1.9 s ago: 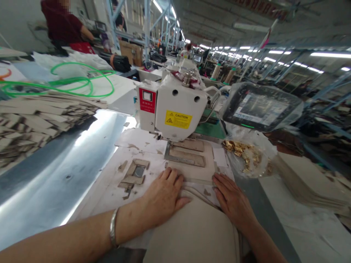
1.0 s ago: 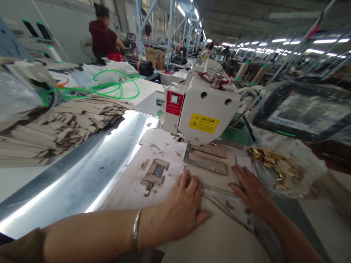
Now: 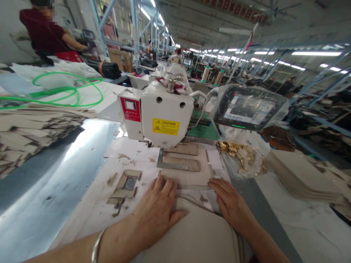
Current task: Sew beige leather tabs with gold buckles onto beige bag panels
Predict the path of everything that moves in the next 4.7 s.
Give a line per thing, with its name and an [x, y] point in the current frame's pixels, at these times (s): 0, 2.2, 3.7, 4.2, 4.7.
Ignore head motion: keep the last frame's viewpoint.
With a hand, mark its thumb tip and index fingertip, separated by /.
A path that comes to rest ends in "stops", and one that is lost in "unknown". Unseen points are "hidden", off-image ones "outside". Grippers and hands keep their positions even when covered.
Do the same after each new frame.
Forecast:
gold buckle: hidden [216, 164] hidden [197, 161] [195, 157]
beige leather tab: hidden hidden [201, 156] [189, 161] [185, 158]
left hand: [184, 212]/[176, 187] [77, 156]/[80, 153] [198, 170]/[202, 154] [192, 178]/[188, 159] [190, 176]/[179, 156]
right hand: [220, 195]/[207, 185] [214, 156]/[214, 157] [204, 169]/[198, 162] [193, 161]/[199, 164] [191, 156]/[196, 157]

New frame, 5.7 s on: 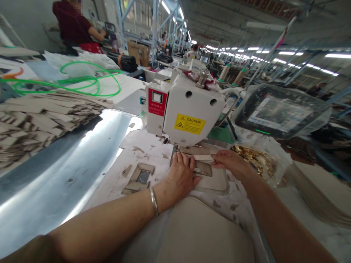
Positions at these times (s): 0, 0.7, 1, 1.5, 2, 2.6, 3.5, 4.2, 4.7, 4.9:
beige bag panel: [205, 171] [205, 171] [205, 171] [205, 171] [205, 171] [205, 171] [205, 171] [181, 167] [172, 160] [181, 162]
gold buckle: [212, 159] [213, 162] [212, 162] [213, 161] [212, 162] [211, 162] [211, 162] [190, 156] [183, 152] [191, 153]
beige leather tab: [201, 157] [201, 159] [201, 160] [202, 159] [201, 160] [195, 157] [197, 159] [176, 153] [169, 149] [177, 150]
left hand: [200, 177]/[191, 156] [200, 177]/[192, 155] [200, 177]/[191, 155] [200, 177]/[192, 156] [200, 177]/[192, 156] [211, 181]/[211, 166] [193, 180]/[190, 162] [167, 171]/[167, 158] [160, 164]/[159, 153] [167, 168]/[168, 154]
right hand: [210, 157]/[215, 160] [210, 160]/[214, 159] [211, 160]/[214, 160] [210, 160]/[215, 159] [210, 162]/[214, 162] [210, 161]/[213, 164] [210, 161]/[213, 164] [192, 157]/[192, 158] [184, 153]/[184, 154] [192, 154]/[193, 154]

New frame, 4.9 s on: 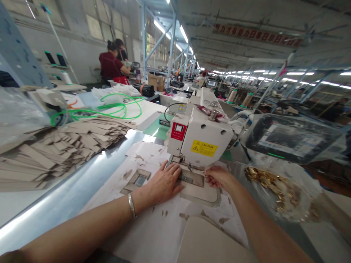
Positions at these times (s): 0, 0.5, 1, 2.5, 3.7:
beige bag panel: [195, 181] [213, 189] [214, 187] hidden hidden
beige bag panel: [210, 243] [210, 243] [210, 243] outside [216, 194]
gold buckle: [205, 172] [222, 179] [225, 180] hidden hidden
beige leather tab: [191, 169] [207, 175] [208, 176] hidden hidden
left hand: [182, 187]/[183, 172] [199, 203]/[200, 190] [226, 249]/[220, 225] [233, 248]/[231, 218] [217, 254]/[203, 208]
right hand: [205, 174]/[206, 174] [222, 179]/[224, 181] [224, 180]/[226, 181] outside [227, 171]/[229, 167]

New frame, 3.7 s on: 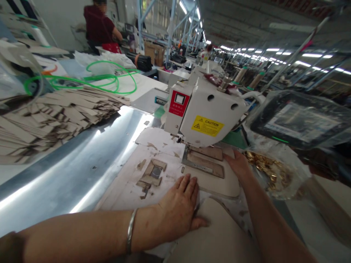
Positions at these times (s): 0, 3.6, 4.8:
beige bag panel: [213, 174] [222, 174] [222, 174]
left hand: [208, 225]/[198, 186] [141, 138]/[141, 136] [234, 185]/[241, 172]
right hand: [224, 154]/[226, 150] [238, 172]/[232, 174] unknown

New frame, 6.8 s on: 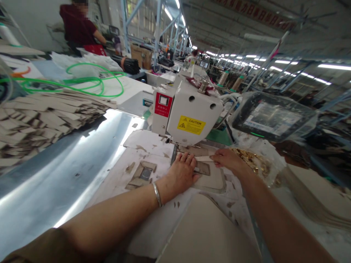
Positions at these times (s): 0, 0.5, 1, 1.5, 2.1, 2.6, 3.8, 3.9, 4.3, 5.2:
beige bag panel: [204, 171] [204, 171] [204, 171] [204, 171] [204, 171] [204, 171] [204, 171] [201, 172] [187, 166] [180, 163]
gold buckle: [212, 158] [211, 161] [211, 162] [210, 161] [209, 162] [210, 162] [210, 162] [206, 161] [195, 158] [192, 155]
beige leather tab: [201, 158] [201, 159] [201, 160] [200, 159] [200, 160] [192, 157] [195, 159] [192, 158] [181, 155] [178, 152]
left hand: [200, 175]/[196, 160] [199, 175]/[195, 159] [199, 175]/[195, 160] [199, 175]/[196, 160] [196, 174]/[196, 159] [210, 176]/[211, 165] [184, 171]/[186, 162] [181, 170]/[183, 163] [170, 165]/[169, 161] [166, 163]/[166, 156]
right hand: [209, 159]/[214, 160] [209, 161]/[213, 161] [209, 162]/[212, 160] [211, 162]/[211, 161] [208, 162]/[210, 160] [210, 162]/[212, 161] [209, 163]/[212, 161] [206, 163]/[209, 160] [195, 159]/[197, 160] [192, 155]/[193, 156]

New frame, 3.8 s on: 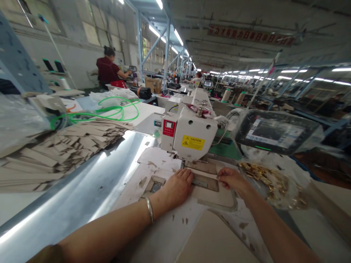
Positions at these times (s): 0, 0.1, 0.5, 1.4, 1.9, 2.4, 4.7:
beige bag panel: [210, 187] [206, 186] [194, 181] [190, 178] [207, 182] [207, 181] hidden
beige bag panel: [214, 241] [214, 241] [214, 241] [214, 241] [214, 241] [214, 241] [224, 242]
gold buckle: [218, 177] [214, 176] [203, 172] [199, 169] [215, 173] [217, 174] hidden
beige leather tab: [203, 173] [199, 172] [189, 169] [186, 166] [201, 170] [201, 170] hidden
left hand: [192, 186]/[193, 176] [189, 184]/[190, 177] [178, 179]/[177, 175] [175, 177]/[175, 171] [190, 194]/[192, 182] [218, 240]/[211, 216] [197, 203]/[201, 191]
right hand: [218, 178]/[220, 176] [215, 177]/[217, 175] [202, 174]/[204, 174] [200, 169]/[200, 170] [216, 173]/[217, 175] [218, 174]/[219, 175] [262, 240]/[260, 227]

